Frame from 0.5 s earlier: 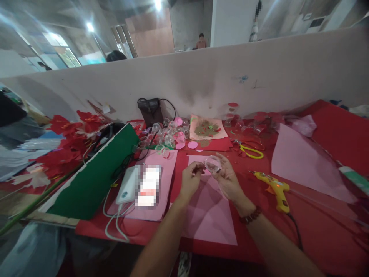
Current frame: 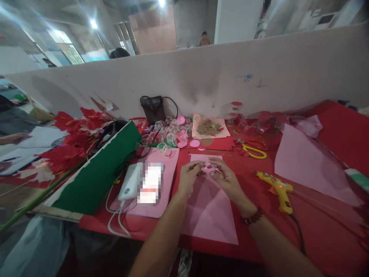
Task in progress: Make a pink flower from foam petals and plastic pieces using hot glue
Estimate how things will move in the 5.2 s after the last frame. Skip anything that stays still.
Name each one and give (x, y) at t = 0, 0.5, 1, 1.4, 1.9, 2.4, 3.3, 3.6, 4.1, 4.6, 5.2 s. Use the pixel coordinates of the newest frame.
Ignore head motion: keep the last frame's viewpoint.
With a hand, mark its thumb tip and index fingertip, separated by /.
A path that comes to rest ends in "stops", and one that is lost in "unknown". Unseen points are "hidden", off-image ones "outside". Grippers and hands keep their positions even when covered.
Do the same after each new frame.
right hand: (211, 174)/(210, 163) (208, 176)/(207, 162) (209, 177)/(207, 163) (209, 175)/(207, 162) (208, 177)/(206, 165) (211, 173)/(212, 159) (210, 174)/(206, 164) (209, 175)/(205, 164) (209, 175)/(206, 163) (216, 168)/(214, 155) (212, 170)/(210, 157)

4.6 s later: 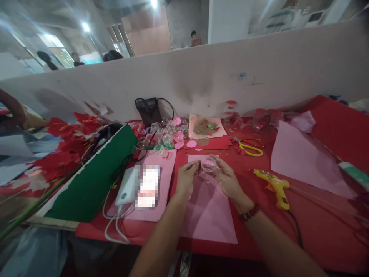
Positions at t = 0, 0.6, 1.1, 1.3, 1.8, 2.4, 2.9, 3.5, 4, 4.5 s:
right hand: (213, 168)/(211, 155) (209, 170)/(207, 157) (208, 171)/(204, 161) (208, 172)/(204, 161) (208, 172)/(203, 162) (210, 169)/(206, 158) (214, 164)/(212, 154) (206, 173)/(205, 159) (209, 169)/(207, 158) (215, 163)/(210, 157)

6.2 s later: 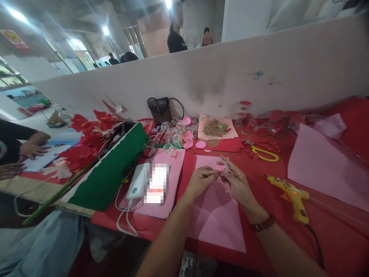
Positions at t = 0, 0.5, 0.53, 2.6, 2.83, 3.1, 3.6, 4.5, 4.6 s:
left hand: (219, 176)/(223, 176) (216, 177)/(221, 177) (217, 177)/(222, 176) (218, 172)/(218, 170) (218, 176)/(219, 175) (218, 178)/(221, 169) (221, 178)/(223, 171) (221, 176)/(221, 172) (220, 175)/(221, 173)
right hand: (222, 170)/(222, 156) (222, 171)/(220, 160) (223, 170)/(221, 160) (226, 167)/(218, 166) (220, 172)/(215, 170) (225, 171)/(219, 167) stops

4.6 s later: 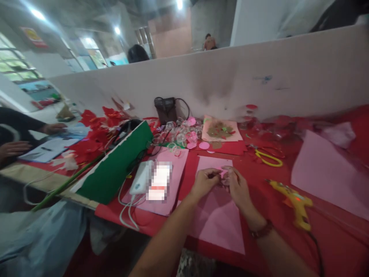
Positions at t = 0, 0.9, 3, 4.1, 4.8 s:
left hand: (224, 177)/(224, 175) (212, 177)/(215, 178) (228, 176)/(226, 164) (223, 171)/(225, 169) (224, 172)/(224, 168)
right hand: (229, 170)/(223, 170) (234, 170)/(227, 172) (236, 165)/(227, 164) (239, 167)/(229, 162) (237, 170)/(229, 164)

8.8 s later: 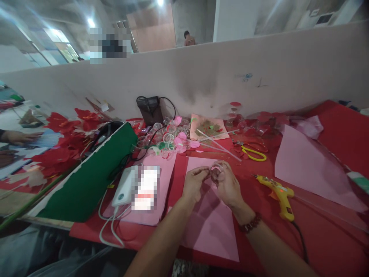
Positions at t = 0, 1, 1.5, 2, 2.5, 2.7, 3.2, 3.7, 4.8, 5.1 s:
left hand: (211, 171)/(210, 169) (207, 170)/(208, 173) (211, 172)/(215, 170) (211, 173)/(214, 171) (214, 172)/(214, 176) (212, 170)/(214, 172) (206, 166)/(205, 173) (211, 171)/(209, 176) (206, 168)/(206, 169) (207, 170)/(206, 172)

